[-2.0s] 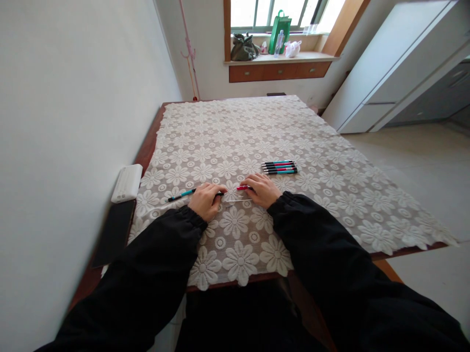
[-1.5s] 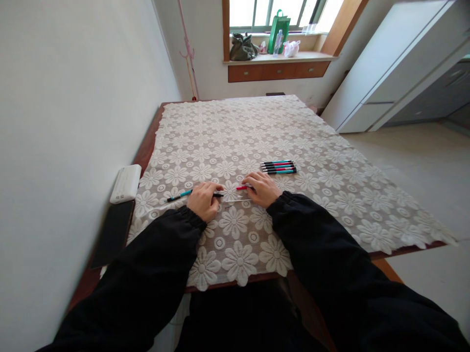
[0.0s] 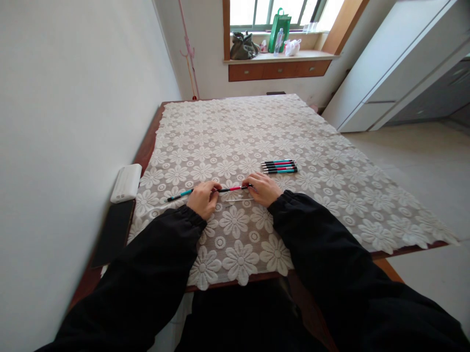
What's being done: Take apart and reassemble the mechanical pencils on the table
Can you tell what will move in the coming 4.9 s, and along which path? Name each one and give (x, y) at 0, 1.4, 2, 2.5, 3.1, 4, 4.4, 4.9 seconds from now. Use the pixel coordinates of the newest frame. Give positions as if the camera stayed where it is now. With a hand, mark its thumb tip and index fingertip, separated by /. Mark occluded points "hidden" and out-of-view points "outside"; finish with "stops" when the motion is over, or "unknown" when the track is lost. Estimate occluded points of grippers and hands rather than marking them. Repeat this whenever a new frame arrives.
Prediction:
left hand: (217, 193)/(221, 190) (216, 186)/(210, 184) (217, 183)/(211, 183) (218, 185)/(218, 181) (222, 190)/(221, 190) (221, 193)/(221, 189) (221, 194)/(225, 194) (230, 206)/(231, 201)
right hand: (249, 188)/(242, 188) (244, 185)/(242, 180) (245, 189)/(242, 183) (248, 183)/(245, 184) (247, 185)/(244, 184) (251, 188)/(246, 186) (249, 199)/(247, 198) (246, 197)/(240, 193)

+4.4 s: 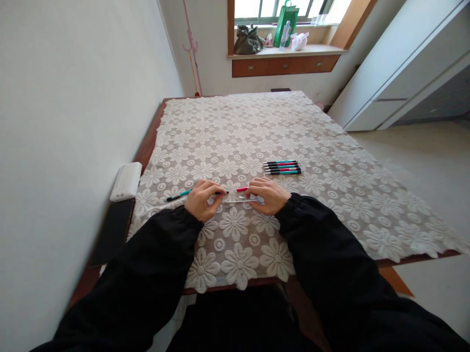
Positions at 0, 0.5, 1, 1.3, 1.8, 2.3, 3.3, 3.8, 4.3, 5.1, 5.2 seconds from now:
pink pencil barrel: (244, 190) (240, 191) (241, 191) (242, 190) (245, 189) (240, 193) (250, 186) (250, 183) stops
thin white pencil refill: (238, 201) (238, 201) (238, 201) (238, 201) (240, 201) (238, 201) (240, 201) (240, 201) (239, 201) (218, 191) (216, 188)
left hand: (221, 195)/(225, 195) (230, 207)/(231, 202) (228, 200)/(230, 198) (231, 202)/(231, 196) (229, 198)/(228, 197) (227, 196)/(227, 194) (229, 200)/(230, 199) (228, 201)/(230, 199) (227, 201)/(227, 200) (220, 192)/(221, 193) (216, 190)/(218, 190)
right hand: (250, 201)/(248, 199) (247, 198)/(241, 194) (241, 196)/(239, 197) (239, 196)/(238, 197) (244, 189)/(239, 186) (240, 194)/(239, 193) (249, 184)/(248, 177) (250, 180)/(254, 173) (251, 182)/(252, 169) (255, 182)/(248, 181) (253, 183)/(247, 178)

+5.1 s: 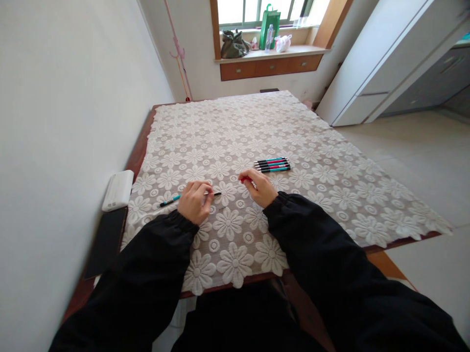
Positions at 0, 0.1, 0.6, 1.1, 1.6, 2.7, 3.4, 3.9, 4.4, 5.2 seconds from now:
pink pencil barrel: (245, 180) (244, 181) (240, 185) (236, 195) (235, 196) (241, 195) (242, 193) (242, 193) (241, 197) (246, 190)
thin white pencil refill: (211, 193) (209, 190) (214, 192) (227, 196) (227, 196) (230, 199) (230, 198) (230, 197) (227, 195) (230, 190)
left hand: (213, 194)/(214, 194) (209, 191)/(210, 191) (211, 193)/(212, 194) (221, 200)/(224, 196) (220, 199)/(224, 197) (224, 208)/(223, 206) (222, 199)/(221, 200) (221, 199)/(220, 200) (212, 191)/(214, 190) (213, 193)/(214, 190)
right hand: (245, 181)/(239, 181) (244, 183)/(238, 178) (239, 188)/(232, 184) (234, 194)/(227, 192) (233, 196)/(228, 197) (239, 195)/(236, 197) (240, 196)/(238, 197) (240, 196)/(238, 197) (234, 196)/(231, 197) (239, 190)/(237, 191)

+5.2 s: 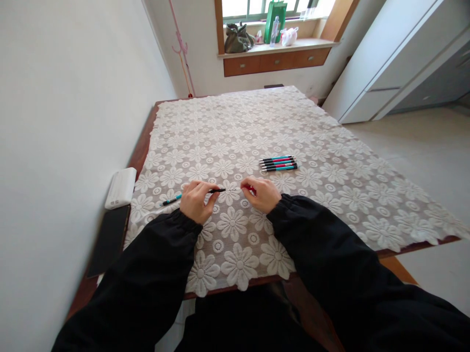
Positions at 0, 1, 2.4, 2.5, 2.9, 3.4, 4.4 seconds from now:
pink pencil barrel: (250, 190) (239, 195) (239, 196) (240, 197) (239, 196) (240, 194) (238, 193)
black pencil grip section: (217, 191) (224, 197) (224, 198) (224, 198) (224, 198) (227, 196) (226, 193)
left hand: (216, 193)/(218, 190) (225, 199)/(225, 195) (227, 201)/(227, 196) (227, 201)/(227, 196) (227, 201)/(226, 197) (224, 196)/(221, 195) (222, 195)/(220, 197)
right hand: (243, 190)/(241, 190) (240, 198)/(233, 195) (235, 199)/(233, 195) (236, 199)/(234, 197) (236, 199)/(235, 196) (237, 196)/(236, 194) (236, 193)/(235, 194)

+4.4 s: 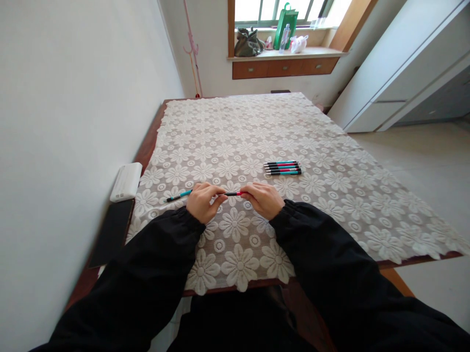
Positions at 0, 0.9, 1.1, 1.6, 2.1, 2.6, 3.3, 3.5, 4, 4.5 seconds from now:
pink pencil barrel: (242, 194) (244, 194) (244, 194) (240, 181) (242, 188) (242, 190) (268, 179) (294, 171) (292, 173) (291, 175)
black pencil grip section: (231, 194) (231, 194) (231, 195) (223, 186) (227, 191) (226, 193) (254, 183) (278, 171) (277, 174) (277, 176)
left hand: (226, 195)/(224, 197) (227, 195)/(225, 195) (227, 196)/(225, 201) (220, 189)/(220, 193) (224, 193)/(223, 193) (220, 191)/(222, 198) (225, 192)/(223, 183) (220, 192)/(220, 183) (217, 192)/(217, 183) (216, 192)/(217, 185)
right hand: (240, 194)/(239, 195) (239, 196)/(241, 195) (239, 196)/(240, 194) (250, 179)/(248, 174) (244, 190)/(241, 168) (242, 191)/(241, 188) (263, 181)/(258, 181) (287, 171)/(282, 169) (288, 174)/(284, 172) (288, 175)/(285, 174)

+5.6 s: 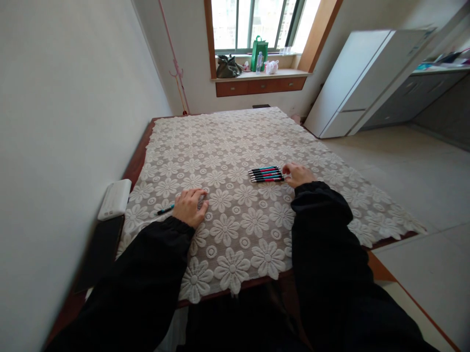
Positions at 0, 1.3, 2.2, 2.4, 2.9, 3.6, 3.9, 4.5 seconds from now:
teal and black mechanical pencil: (167, 210) (190, 192) (216, 201) (219, 202) (219, 202) (218, 203) (218, 205) (219, 200)
left hand: (206, 202)/(206, 194) (198, 187)/(196, 193) (214, 203)/(211, 200) (214, 206)/(212, 202) (211, 204)/(213, 202) (210, 202)/(207, 208) (209, 201)/(204, 213) (210, 202)/(209, 204)
right hand: (286, 177)/(281, 173) (247, 186)/(245, 188) (226, 203)/(221, 203) (229, 201)/(225, 202) (225, 202)/(230, 208) (225, 204)/(230, 209) (225, 205)/(230, 208) (226, 201)/(229, 204)

